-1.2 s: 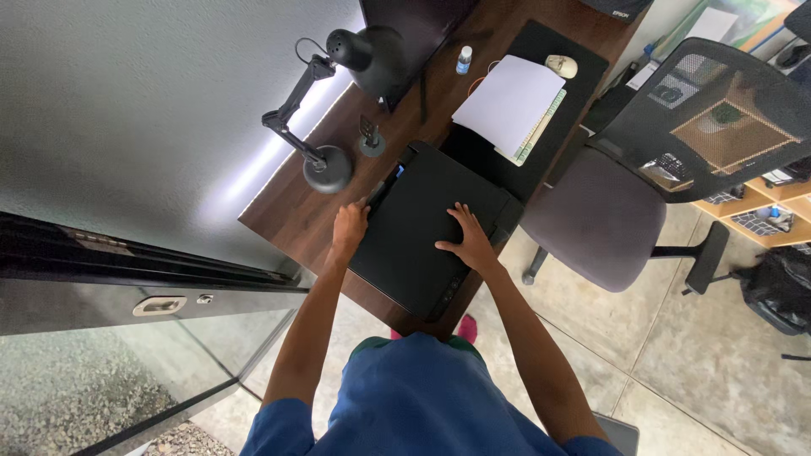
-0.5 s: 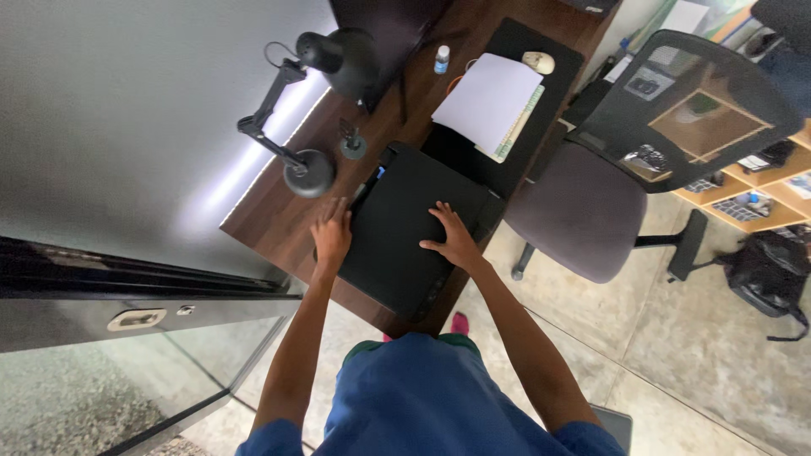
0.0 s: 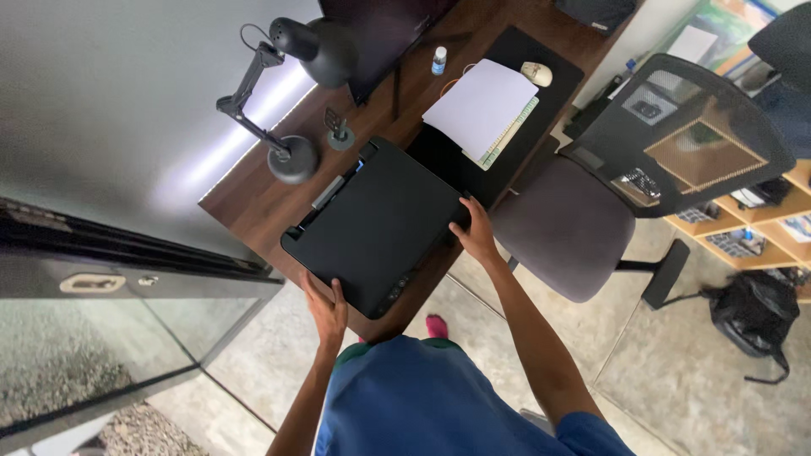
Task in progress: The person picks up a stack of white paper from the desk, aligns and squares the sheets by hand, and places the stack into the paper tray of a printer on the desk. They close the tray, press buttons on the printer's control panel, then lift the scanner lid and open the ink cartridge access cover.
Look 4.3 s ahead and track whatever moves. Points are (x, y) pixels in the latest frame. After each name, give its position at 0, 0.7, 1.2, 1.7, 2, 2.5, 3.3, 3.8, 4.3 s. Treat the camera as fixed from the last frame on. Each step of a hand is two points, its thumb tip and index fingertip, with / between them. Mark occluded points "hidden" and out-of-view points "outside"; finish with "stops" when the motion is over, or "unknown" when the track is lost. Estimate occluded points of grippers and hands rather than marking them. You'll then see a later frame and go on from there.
black printer output tray: hidden hidden hidden hidden (421, 276) (443, 282) (444, 285) stops
left hand: (337, 279)/(305, 269) (371, 292)/(346, 289) (374, 297)/(347, 295) (374, 293)/(353, 290) (374, 295)/(357, 291) stops
right hand: (451, 222)/(462, 197) (453, 220)/(463, 189) (458, 226)/(475, 204) (412, 259)/(411, 259) (419, 265)/(419, 265) (461, 291)/(461, 292) (455, 287)/(466, 301) (461, 291)/(464, 300) (471, 308)/(475, 307)

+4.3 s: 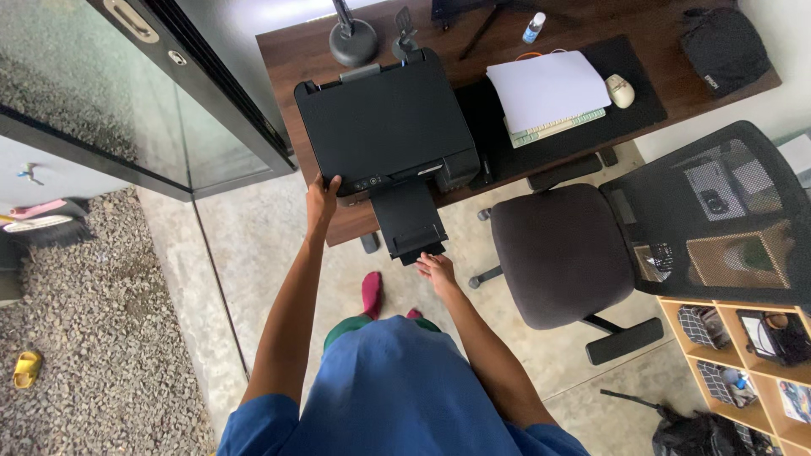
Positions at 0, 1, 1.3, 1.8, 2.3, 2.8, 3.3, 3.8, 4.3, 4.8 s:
black printer output tray: (408, 220) (408, 216) (407, 215) (410, 214) (406, 195) (407, 186) hidden hidden hidden hidden
black printer front cover: hidden hidden hidden hidden hidden hidden (394, 165) (398, 191) (393, 188) (386, 191)
right hand: (419, 249)/(423, 252) (419, 240)/(419, 241) (416, 238)/(418, 239) (419, 235)/(419, 236) (407, 201)/(407, 202) (410, 178)/(411, 178) (417, 171)/(418, 176) (418, 202)/(419, 200) (413, 193)/(410, 194) (420, 169)/(416, 168)

